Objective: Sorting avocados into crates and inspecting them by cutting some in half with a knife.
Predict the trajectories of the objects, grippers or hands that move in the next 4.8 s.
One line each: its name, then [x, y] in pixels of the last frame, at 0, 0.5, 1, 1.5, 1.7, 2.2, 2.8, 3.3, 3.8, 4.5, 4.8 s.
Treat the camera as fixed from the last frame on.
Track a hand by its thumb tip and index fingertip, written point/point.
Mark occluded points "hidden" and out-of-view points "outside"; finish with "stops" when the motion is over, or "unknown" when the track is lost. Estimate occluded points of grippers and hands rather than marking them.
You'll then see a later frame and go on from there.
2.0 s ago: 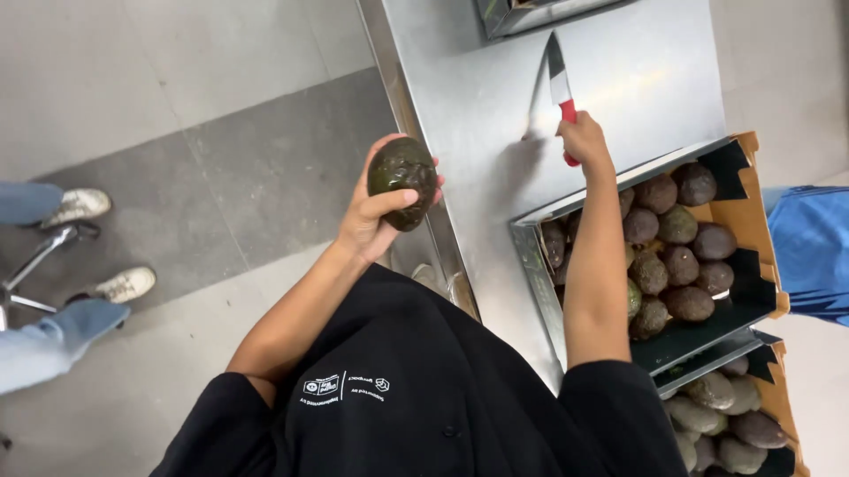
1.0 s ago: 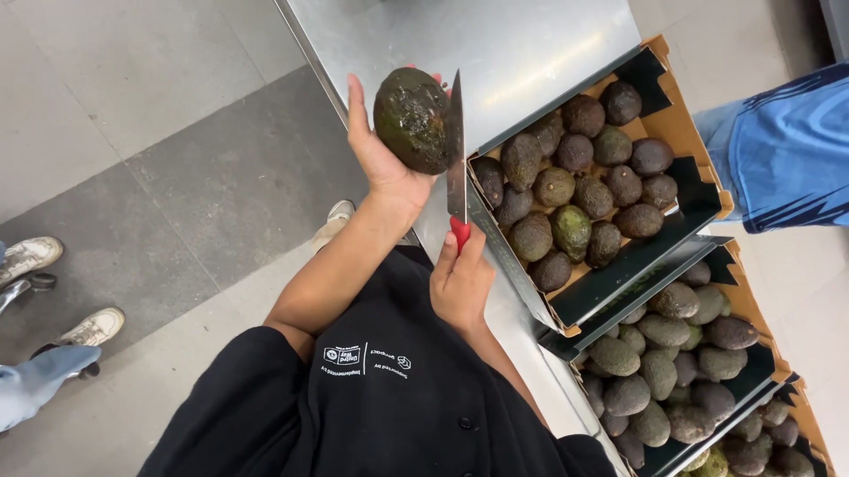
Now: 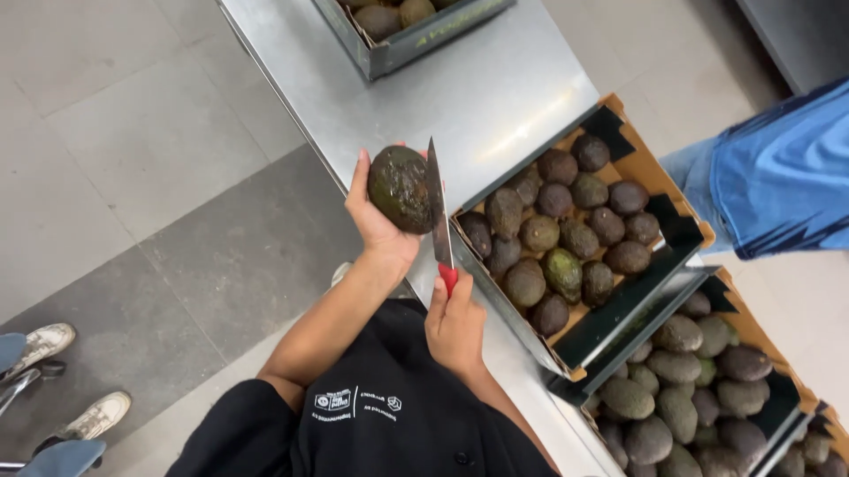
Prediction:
red-handled knife: [440, 225] [460, 203] [462, 208] [487, 214] [491, 216] [516, 230] [538, 239] [615, 254] [589, 251] [550, 257] [523, 243]
glossy dark green avocado: [402, 188] [434, 193] [441, 199] [464, 197] [472, 203] [508, 199] [542, 216] [616, 217] [584, 207] [541, 228] [503, 230]
left hand: [360, 150]/[402, 145] [400, 150]/[444, 152] [410, 149]/[449, 152] [464, 157]/[483, 160] [489, 182]/[495, 177] [460, 172]/[527, 172] [526, 215]/[563, 184] [595, 212]/[633, 191] [581, 254]/[617, 202] [539, 269]/[576, 205] [503, 266]/[538, 216]
right hand: [438, 280]/[449, 269] [453, 267]/[465, 258] [454, 273]/[466, 272] [471, 274]/[481, 273] [477, 277]/[483, 283] [490, 282]/[499, 277] [514, 294]/[516, 296] [564, 298]/[564, 297] [549, 300]/[549, 302] [525, 298]/[533, 297] [511, 294]/[517, 291]

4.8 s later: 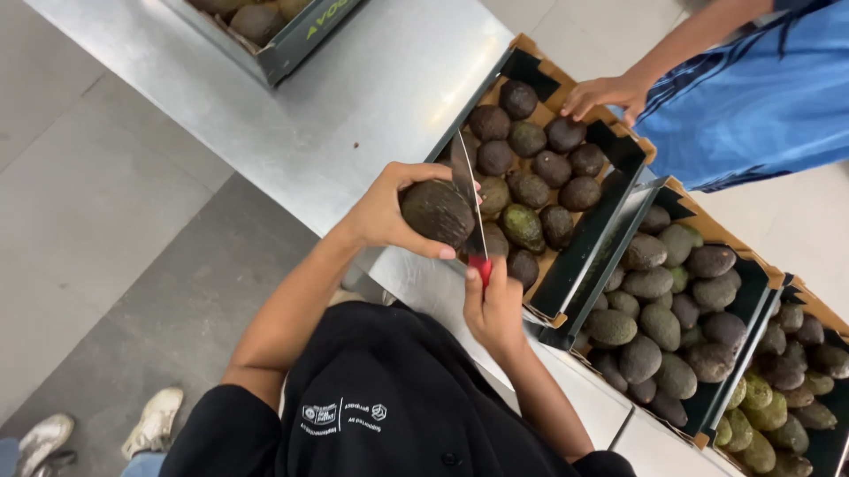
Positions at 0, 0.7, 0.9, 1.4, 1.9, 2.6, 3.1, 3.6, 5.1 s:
red-handled knife: [471, 212] [379, 108] [387, 107] [360, 142] stops
glossy dark green avocado: [436, 213] [277, 205] [272, 229] [347, 212] [476, 235] [497, 242] [508, 250] [515, 254] [202, 190]
left hand: [447, 250]/[467, 189] [253, 215]/[265, 190] [261, 234]/[262, 198] [320, 200]/[329, 174] [455, 215]/[471, 200] [466, 197]/[500, 199] [470, 199]/[516, 207] [476, 204]/[522, 215] [159, 175]/[182, 170]
right hand: [470, 268]/[477, 263] [376, 112]/[373, 124] [384, 113]/[390, 117] [365, 202]/[359, 174] [476, 241]/[488, 208] [546, 249]/[519, 223] [580, 260]/[539, 223] [589, 266]/[533, 236] [200, 199]/[195, 160]

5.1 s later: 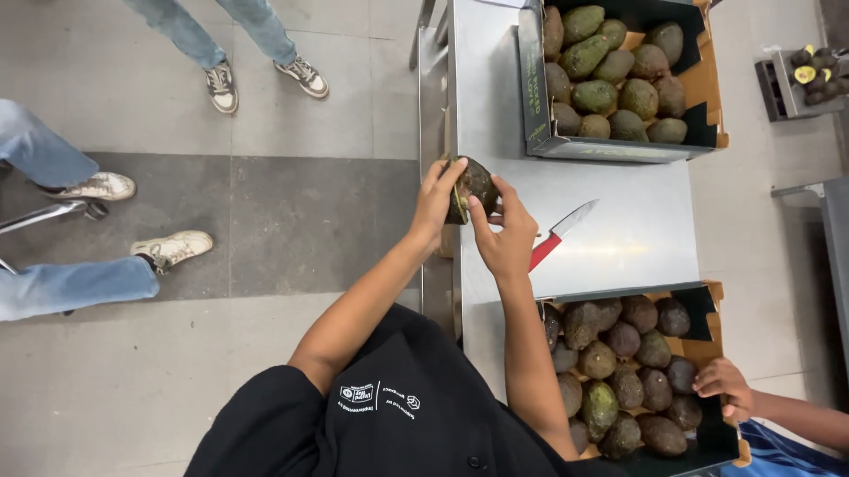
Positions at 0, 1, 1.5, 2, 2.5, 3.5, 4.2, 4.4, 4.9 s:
glossy dark green avocado: [471, 191] [431, 182] [422, 183] [414, 178] [413, 177] [430, 177] [489, 209] [537, 211] [653, 195]
left hand: [461, 161]/[465, 168] [414, 158]/[413, 157] [402, 158]/[403, 162] [392, 155]/[394, 160] [391, 154]/[394, 160] [411, 147]/[432, 142] [494, 185]/[499, 189] [524, 176]/[536, 190] [392, 204]/[388, 202]
right hand: [473, 197]/[493, 176] [449, 169]/[441, 173] [437, 165]/[428, 181] [430, 160]/[423, 181] [436, 157]/[421, 171] [442, 196]/[453, 166] [464, 235]/[511, 201] [512, 219]/[556, 207] [628, 203]/[669, 195]

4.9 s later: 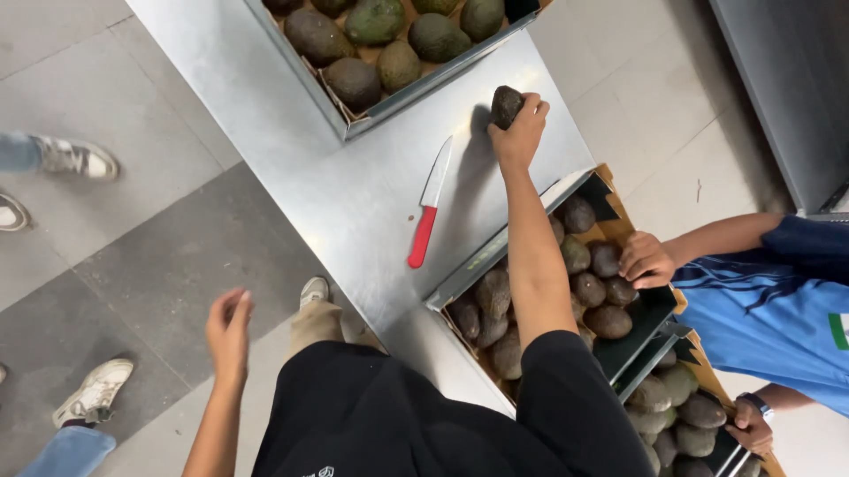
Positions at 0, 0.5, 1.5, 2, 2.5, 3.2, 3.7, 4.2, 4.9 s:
left hand: [244, 298]/[241, 290] [262, 284]/[260, 277] outside outside outside outside outside outside outside
right hand: [487, 130]/[522, 101] [481, 137]/[523, 93] outside outside outside outside outside outside outside

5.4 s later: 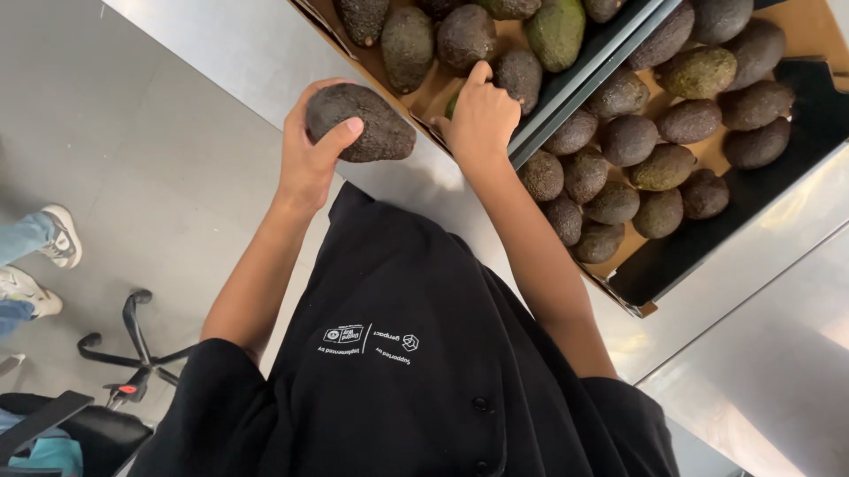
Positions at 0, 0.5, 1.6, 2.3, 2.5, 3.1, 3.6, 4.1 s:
large dark pear-shaped avocado: [358, 123] [368, 94] hidden outside stops
round green avocado: [456, 105] [513, 107] [438, 102] stops
left hand: [357, 122]/[351, 87] [354, 82]/[358, 60] unknown
right hand: [432, 119]/[483, 83] [540, 108]/[523, 74] [467, 55]/[499, 47] [467, 83]/[488, 73] [464, 86]/[490, 82] [483, 79]/[512, 52] [537, 195]/[555, 186] [618, 266]/[628, 267]

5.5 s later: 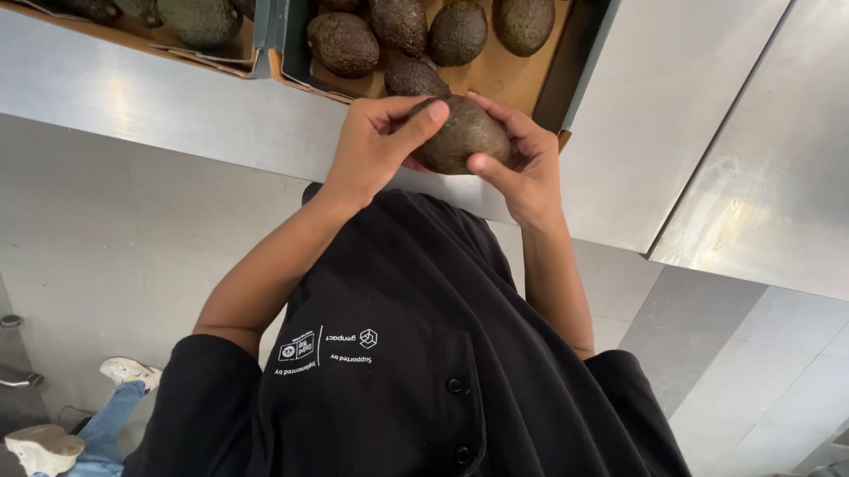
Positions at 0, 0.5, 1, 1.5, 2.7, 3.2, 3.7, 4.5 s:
brownish-green avocado: [459, 135] [476, 158] [478, 170] [547, 99] [500, 68] stops
dark purple bumpy avocado: [415, 80] [415, 80] [415, 80] [429, 86] [517, 113] [553, 140] [542, 110] [520, 140]
left hand: [437, 114]/[451, 99] [461, 188]/[456, 112] [471, 205]/[473, 124] [432, 105]/[422, 54] [380, 44]/[377, 62] unknown
right hand: [484, 153]/[485, 98] [497, 202]/[503, 133] [517, 206]/[501, 108] [515, 117]/[561, 72] [553, 116]/[512, 74] [614, 114]/[545, 110] [584, 127]/[555, 70] [475, 139]/[546, 130]

